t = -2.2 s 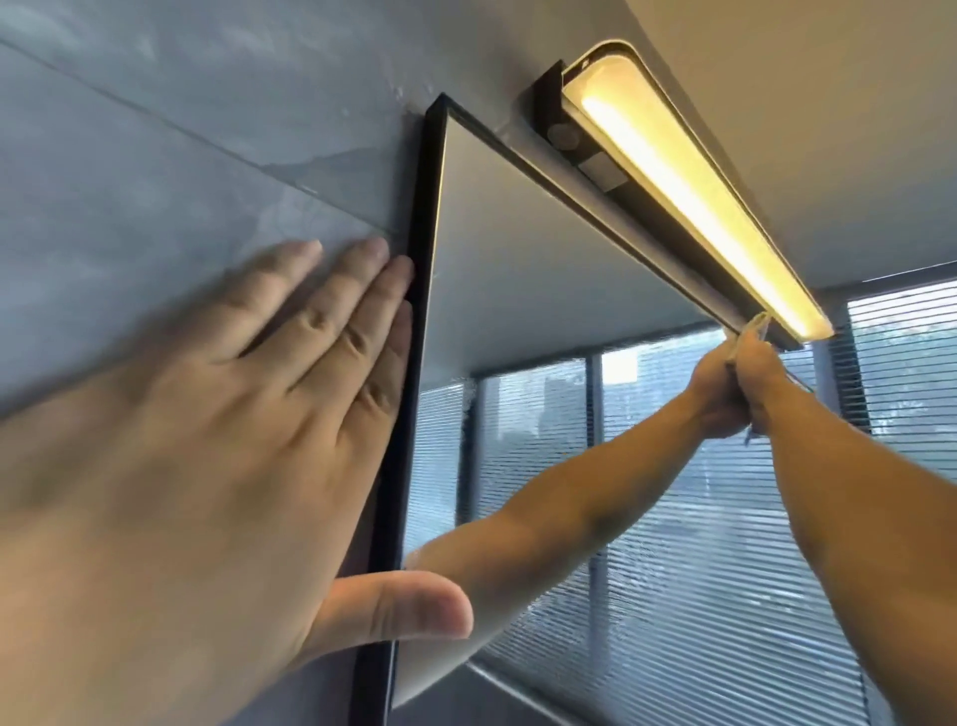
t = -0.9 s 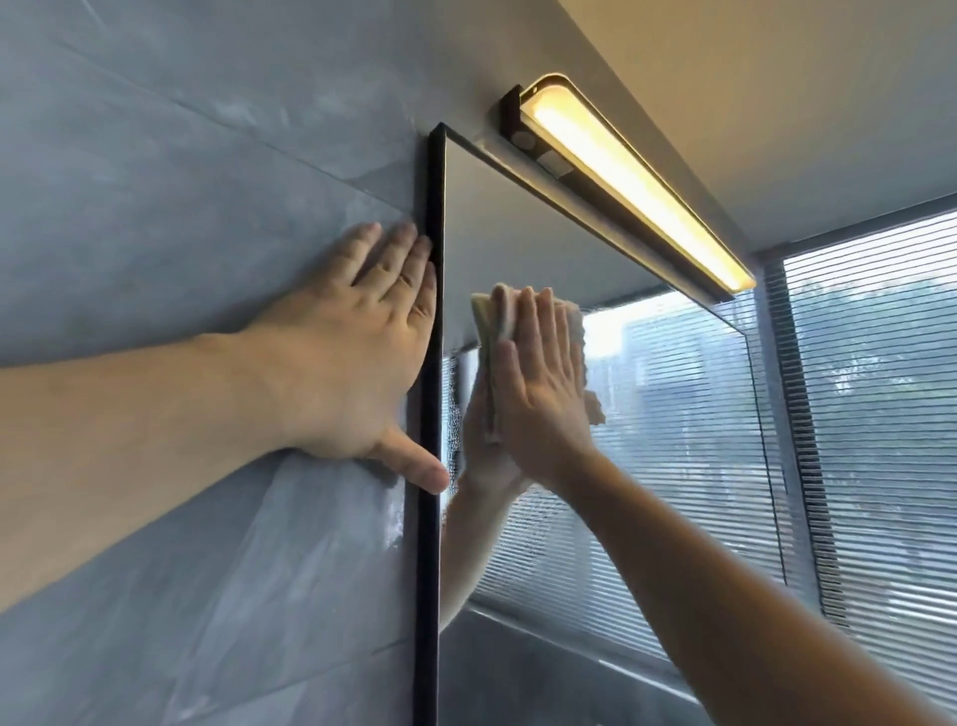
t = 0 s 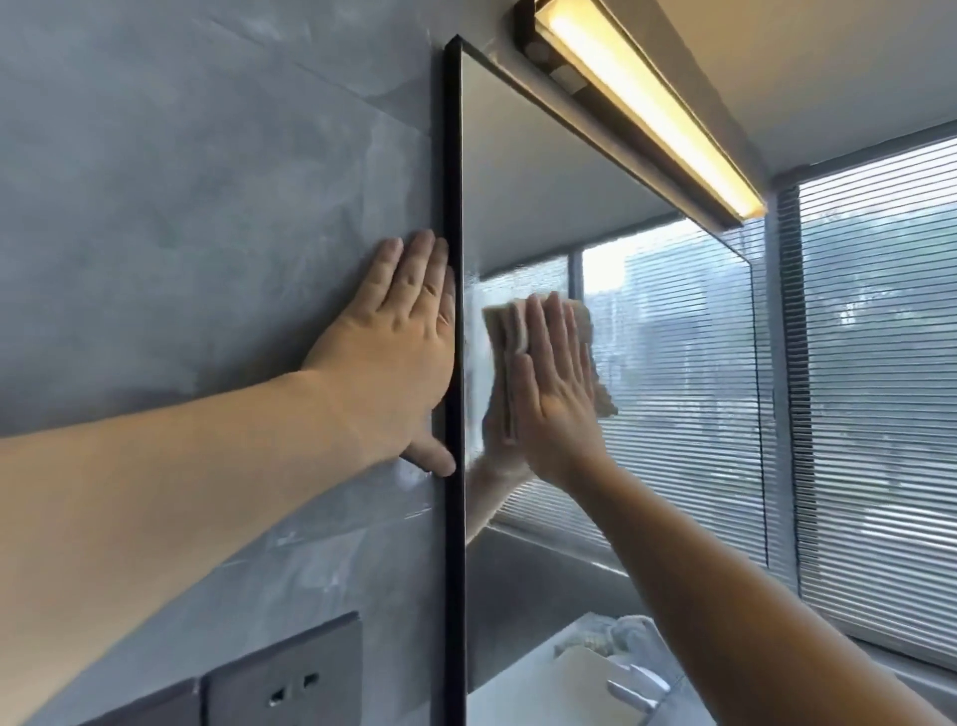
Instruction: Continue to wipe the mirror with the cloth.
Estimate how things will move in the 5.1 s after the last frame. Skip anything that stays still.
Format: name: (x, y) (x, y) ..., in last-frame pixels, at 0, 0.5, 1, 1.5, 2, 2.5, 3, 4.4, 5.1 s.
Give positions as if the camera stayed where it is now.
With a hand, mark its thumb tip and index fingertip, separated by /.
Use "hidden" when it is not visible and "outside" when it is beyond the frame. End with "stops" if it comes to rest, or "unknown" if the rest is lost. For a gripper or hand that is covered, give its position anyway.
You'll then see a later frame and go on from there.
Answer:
small whitish cleaning cloth: (550, 359) (508, 299) (493, 304) (518, 619) outside (557, 347) (612, 659) (638, 339) (691, 583)
left hand: (465, 462)/(439, 251) (467, 498)/(443, 292) (457, 511)/(446, 298) (489, 651)/(441, 404) (495, 666)/(431, 412) (504, 660)/(427, 407) (513, 652)/(425, 412) (522, 400)/(432, 241) (515, 383)/(417, 241)
right hand: (521, 355)/(537, 298) (475, 300)/(496, 240) (462, 302)/(480, 241) (482, 637)/(512, 561) outside/(562, 695) (537, 331)/(574, 325) (611, 640)/(634, 657) (637, 300)/(654, 314) (684, 570)/(675, 580)

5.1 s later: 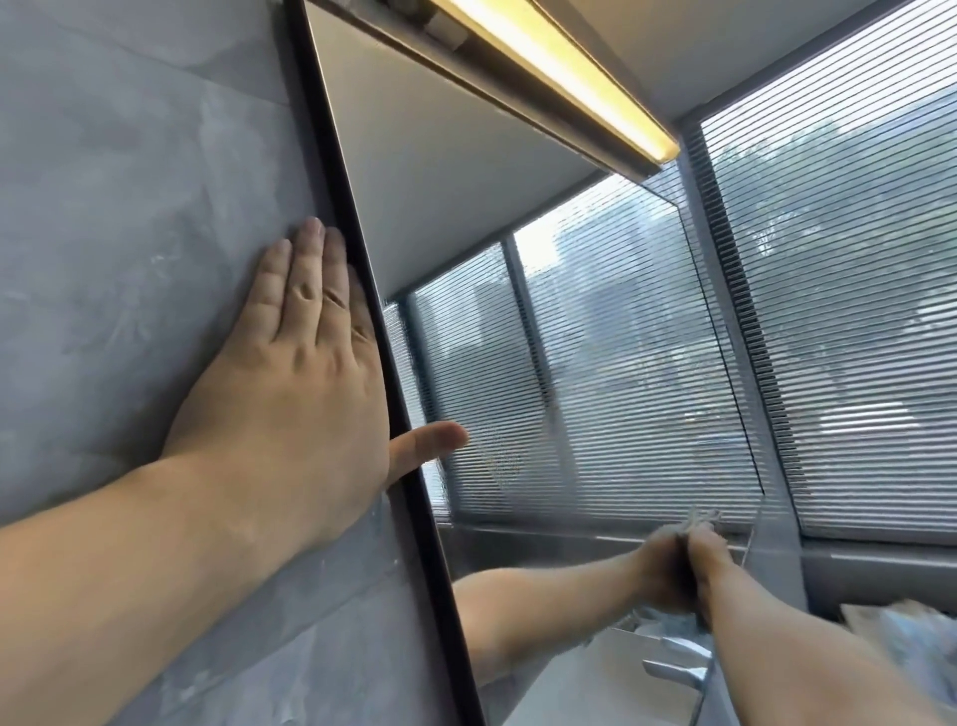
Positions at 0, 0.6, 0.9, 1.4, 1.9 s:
small whitish cleaning cloth: (703, 539) (634, 310) (568, 185) (662, 359) (563, 186)
left hand: (464, 386)/(300, 240) (473, 469)/(312, 243) (459, 509)/(315, 250) (449, 526)/(325, 252) (445, 507)/(323, 246)
right hand: (693, 527)/(686, 540) (617, 271)/(616, 296) (557, 151)/(569, 164) (645, 319)/(639, 359) (548, 151)/(561, 169)

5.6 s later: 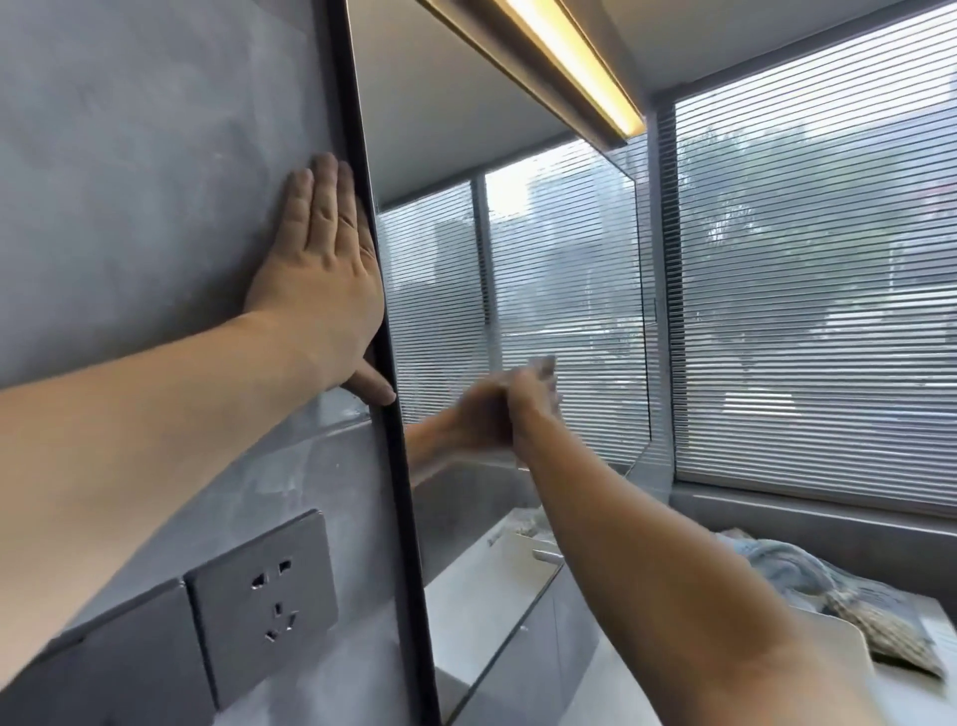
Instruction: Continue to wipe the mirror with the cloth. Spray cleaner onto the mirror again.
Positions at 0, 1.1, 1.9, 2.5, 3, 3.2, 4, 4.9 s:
small whitish cleaning cloth: (541, 389) (420, 204) (484, 626) (487, 648) (587, 720) outside outside outside
left hand: (419, 378)/(330, 159) (396, 389)/(355, 164) (414, 399)/(344, 188) (451, 474)/(383, 304) (571, 626)/(523, 574) (573, 661)/(547, 641) outside outside
right hand: (541, 351)/(538, 365) (388, 187)/(413, 153) (473, 620)/(501, 591) (503, 624)/(512, 599) (598, 673)/(574, 676) (659, 696)/(625, 705) outside outside

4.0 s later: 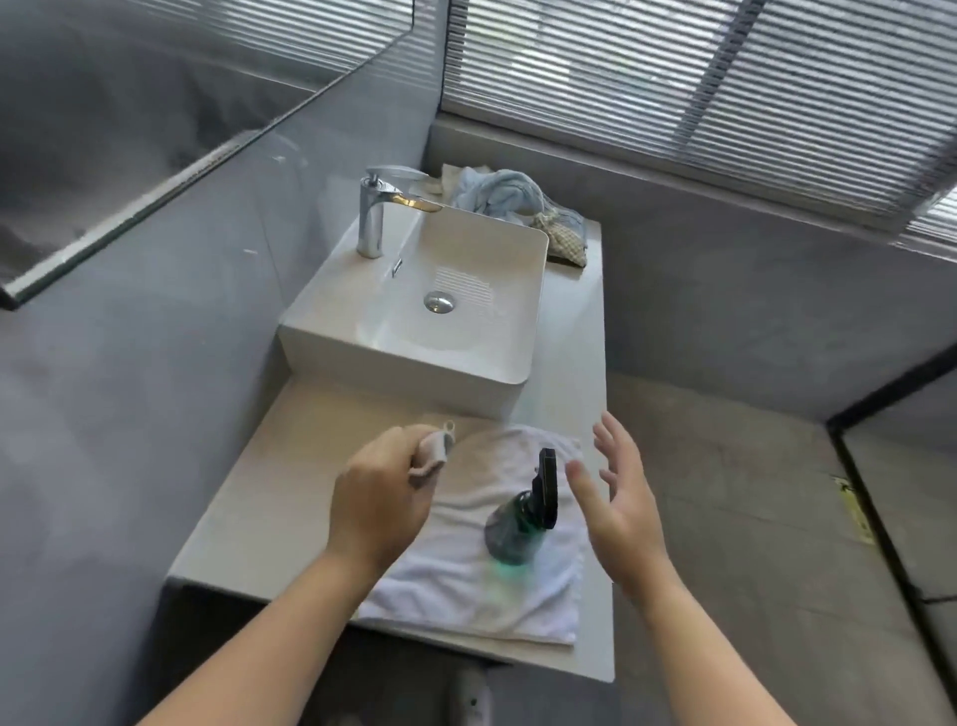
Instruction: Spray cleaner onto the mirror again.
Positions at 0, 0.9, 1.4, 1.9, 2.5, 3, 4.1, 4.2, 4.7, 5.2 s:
small whitish cleaning cloth: (432, 451) (481, 571) (454, 523) (674, 482) (903, 460) (802, 331) (650, 172) (630, 169) (574, 130) (550, 111)
green spray bottle with black trigger head: (520, 519) (535, 507) (547, 510) (792, 544) outside outside (733, 160) (711, 154) (634, 114) (552, 112)
left hand: (437, 451)/(439, 456) (448, 555)/(460, 498) (415, 519)/(436, 460) (622, 469)/(673, 414) (855, 464)/(914, 404) (773, 337)/(806, 286) (643, 184)/(641, 144) (625, 179)/(620, 143) (571, 140)/(558, 106) (550, 116)/(533, 81)
right hand: (567, 463)/(597, 415) (501, 528)/(539, 448) (528, 477)/(540, 464) (761, 502)/(786, 463) outside (948, 341)/(947, 337) (718, 135)/(714, 131) (697, 127)/(692, 126) (619, 82)/(615, 95) (545, 71)/(540, 85)

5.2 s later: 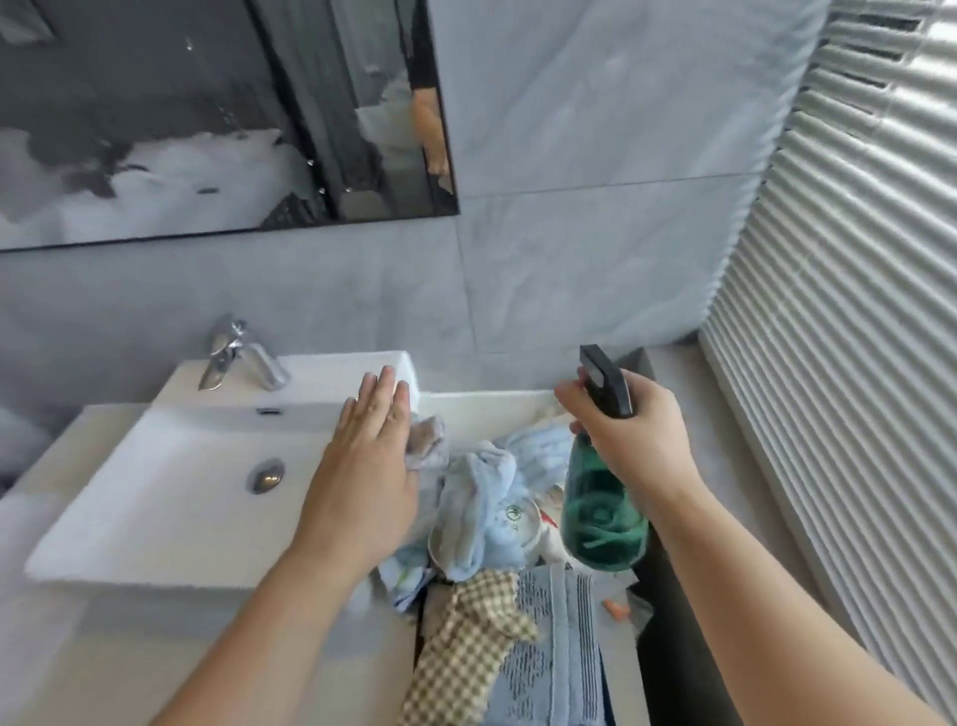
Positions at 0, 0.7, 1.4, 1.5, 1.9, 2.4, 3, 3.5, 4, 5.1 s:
small whitish cleaning cloth: (426, 443) (357, 378) (318, 376) (311, 379) (296, 379) (280, 347) (267, 316) (242, 228) (204, 104) outside
green spray bottle with black trigger head: (604, 479) (506, 367) (468, 380) (460, 386) (450, 383) (423, 327) (425, 248) (415, 140) outside outside
left hand: (399, 447)/(397, 367) (329, 388)/(308, 307) (287, 384)/(258, 300) (278, 387)/(247, 304) (261, 387)/(226, 302) (243, 356)/(203, 269) (229, 327)/(182, 229) (196, 240)/(140, 100) (109, 165)/outside outside
right hand: (562, 385)/(582, 404) (476, 294)/(475, 294) (424, 316)/(410, 305) (415, 319)/(404, 313) (409, 310)/(418, 319) (382, 242)/(386, 248) (401, 141)/(407, 147) outside outside unknown

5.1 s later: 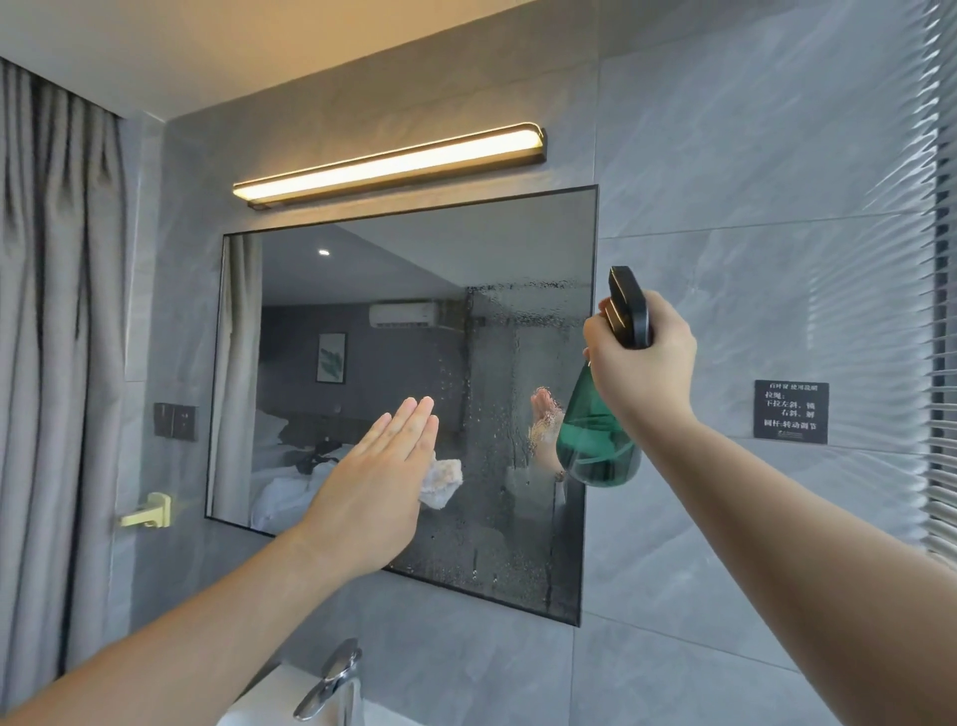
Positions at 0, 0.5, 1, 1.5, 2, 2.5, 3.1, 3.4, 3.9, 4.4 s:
small whitish cleaning cloth: (440, 482) (423, 486) (413, 493) (412, 499) (408, 507) (377, 592) (385, 597) (384, 608) (387, 615) (393, 556)
green spray bottle with black trigger head: (606, 398) (556, 428) (550, 481) (546, 520) (527, 586) (505, 715) outside outside outside (488, 541)
left hand: (378, 496)/(421, 422) (369, 492)/(411, 418) (370, 489)/(409, 413) (370, 493)/(406, 416) (369, 504)/(392, 428) (333, 613)/(340, 525) (352, 611)/(351, 534) (352, 622)/(350, 546) (354, 629)/(353, 556) (356, 563)/(363, 489)
right hand: (601, 323)/(604, 328) (534, 353)/(537, 358) (522, 400)/(524, 405) (516, 442)/(519, 445) (503, 503)/(505, 499) (487, 611)/(491, 611) (478, 665)/(487, 662) (471, 685)/(476, 680) (480, 677)/(488, 684) (476, 459)/(478, 462)

